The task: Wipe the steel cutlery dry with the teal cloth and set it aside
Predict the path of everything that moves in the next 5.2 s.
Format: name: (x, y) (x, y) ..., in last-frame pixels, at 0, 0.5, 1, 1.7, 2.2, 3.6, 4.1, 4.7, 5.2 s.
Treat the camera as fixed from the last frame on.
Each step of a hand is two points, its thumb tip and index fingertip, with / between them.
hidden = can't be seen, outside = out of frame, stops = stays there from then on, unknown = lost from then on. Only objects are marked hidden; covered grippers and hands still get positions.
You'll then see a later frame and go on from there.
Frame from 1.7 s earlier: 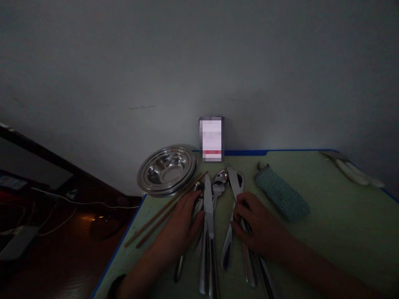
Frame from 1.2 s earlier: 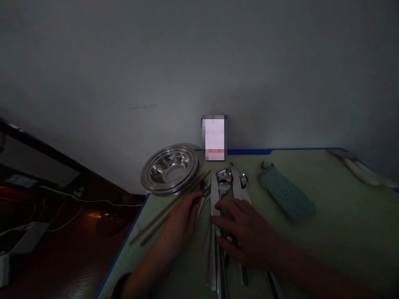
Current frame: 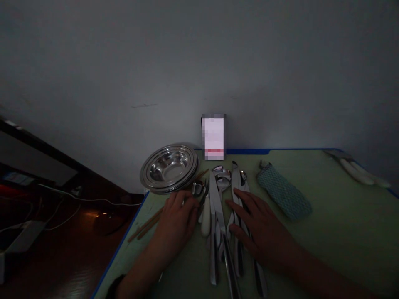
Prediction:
bunch of steel cutlery: (224, 223) (225, 223) (223, 224) (223, 225) (223, 223) (225, 224) (223, 224) (222, 224) (213, 224)
left hand: (194, 209)/(199, 209) (198, 222)/(202, 205) (198, 220)/(204, 206) (194, 215)/(201, 206) (199, 211)/(200, 201) (215, 229)/(217, 215) (200, 214)/(210, 209) (196, 209)/(207, 207) (190, 212)/(199, 208)

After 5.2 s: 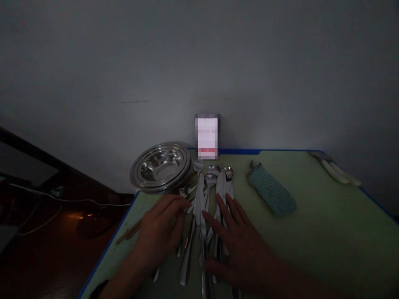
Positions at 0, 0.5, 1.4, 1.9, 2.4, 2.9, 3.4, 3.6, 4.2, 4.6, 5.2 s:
teal cloth: (272, 190) (272, 190) (275, 142) (248, 150) (244, 162) (237, 180) (246, 170) (249, 179) (279, 153) (278, 157) (254, 164)
white-handled fork: hidden hidden (207, 150) (213, 139) hidden hidden hidden hidden (207, 143) (229, 175) (211, 170)
bunch of steel cutlery: (204, 223) (199, 235) (203, 223) stops
left hand: (182, 211)/(191, 207) (181, 209)/(191, 206) (213, 154)/(215, 136) (224, 149)/(230, 143) (212, 146)/(216, 149) (233, 143)/(222, 129) (246, 146)/(233, 133) (254, 153)/(235, 139) (210, 145)/(206, 150) (217, 185)/(237, 192) (217, 176)/(225, 190)
right hand: (208, 267)/(204, 213) (220, 210)/(220, 187) (280, 138)/(277, 138) (250, 141)/(241, 137) (243, 152)/(230, 148) (243, 153)/(227, 150) (233, 181)/(237, 146) (238, 166)/(241, 148) (297, 124)/(292, 122) (268, 159)/(264, 155) (261, 167)/(257, 173)

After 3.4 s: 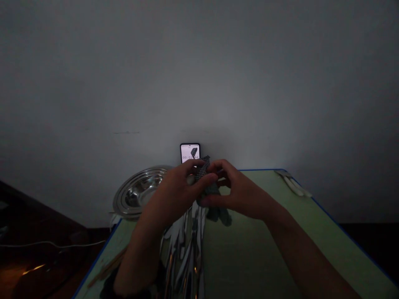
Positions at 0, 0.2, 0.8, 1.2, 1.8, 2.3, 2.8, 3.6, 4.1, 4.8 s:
teal cloth: (213, 193) (215, 200) (240, 178) (234, 182) (218, 188) (223, 206) (233, 213) (252, 205) (234, 175) (220, 183)
white-handled fork: hidden hidden (187, 172) (203, 197) (190, 195) (200, 193) (201, 200) (199, 193) (199, 179) (189, 173)
left hand: (214, 175)/(207, 164) (219, 180)/(209, 168) (189, 174)/(187, 178) (193, 206)/(206, 210) (193, 199)/(199, 210) (195, 202)/(186, 221) (207, 205)/(202, 217) (200, 200)/(194, 211) (200, 186)/(192, 199) (188, 177)/(182, 190)
right hand: (205, 202)/(209, 175) (209, 190)/(212, 176) (250, 156)/(247, 155) (229, 183)/(228, 180) (223, 190)/(223, 195) (208, 203)/(205, 190) (212, 204)/(203, 201) (229, 190)/(218, 183) (231, 157)/(220, 162) (224, 163)/(212, 166)

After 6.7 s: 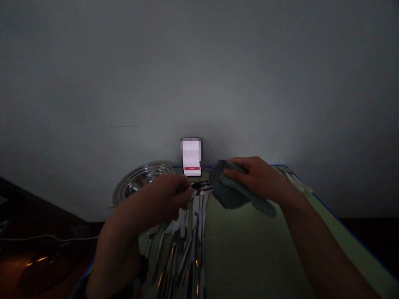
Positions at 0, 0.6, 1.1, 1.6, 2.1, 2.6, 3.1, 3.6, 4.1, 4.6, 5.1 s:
teal cloth: (234, 189) (220, 177) (220, 181) (221, 204) (244, 217) (248, 212) (259, 199) (250, 208) (247, 208) (257, 208) (250, 214)
white-handled fork: (196, 186) (193, 188) (202, 192) (199, 174) (207, 182) (215, 190) (222, 184) (214, 190) (216, 191) (226, 184) hidden
left hand: (196, 192)/(192, 201) (193, 171)/(189, 176) (198, 175)/(197, 176) (202, 165)/(198, 165) (219, 198)/(211, 216) (215, 193)/(210, 205) (217, 175)/(203, 198) (214, 178)/(203, 199) (217, 183)/(208, 199) (227, 171)/(219, 186) (223, 185)/(212, 200)
right hand: (224, 173)/(218, 176) (223, 155)/(215, 159) (221, 157)/(210, 162) (215, 197)/(201, 190) (228, 204)/(225, 210) (229, 200)/(235, 206) (235, 185)/(238, 191) (224, 197)/(225, 198) (224, 199)/(222, 198) (234, 196)/(233, 197) (224, 200)/(225, 203)

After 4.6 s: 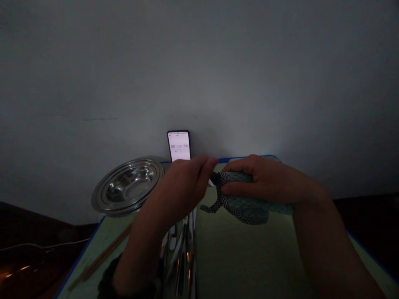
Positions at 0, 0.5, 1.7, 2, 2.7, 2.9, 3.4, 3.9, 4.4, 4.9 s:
teal cloth: (247, 202) (240, 208) (239, 193) (241, 193) (225, 183) (227, 163) (217, 152) (203, 179) (215, 181) (217, 191)
white-handled fork: (214, 179) hidden (211, 176) (197, 170) (185, 153) (148, 150) (182, 160) (186, 170) (191, 180) (190, 184)
left hand: (215, 164)/(207, 180) (211, 180)/(200, 196) (205, 181)/(208, 169) (187, 174)/(189, 162) (178, 141)/(183, 150) (142, 135)/(149, 145) (190, 169)/(193, 176) (191, 186)/(187, 198) (195, 183)/(191, 200) (194, 188)/(192, 201)
right hand: (223, 191)/(222, 192) (211, 196)/(214, 198) (217, 180)/(219, 187) (221, 185)/(220, 188) (217, 167)/(217, 178) (232, 144)/(223, 154) (233, 131)/(215, 134) (197, 169)/(187, 167) (208, 170)/(210, 170) (212, 178)/(209, 181)

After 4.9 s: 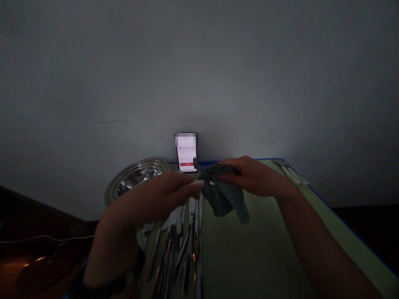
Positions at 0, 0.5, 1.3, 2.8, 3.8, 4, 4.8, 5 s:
teal cloth: (224, 191) (233, 191) (234, 200) (231, 198) (235, 185) (228, 179) (229, 181) (229, 182)
white-handled fork: (198, 184) (206, 181) (207, 185) (201, 180) (207, 173) (202, 172) (200, 174) (197, 175)
left hand: (202, 187)/(200, 200) (211, 186)/(204, 202) (212, 185)/(205, 200) (203, 181)/(198, 185) (193, 179)/(198, 176) (200, 177)/(198, 181) (199, 179)/(194, 184) (191, 180)/(191, 180)
right hand: (219, 178)/(216, 182) (216, 175)/(220, 178) (218, 183)/(214, 185) (216, 183)/(216, 184) (223, 172)/(224, 173) (216, 166)/(219, 167) (218, 172)/(216, 168) (221, 176)/(220, 173)

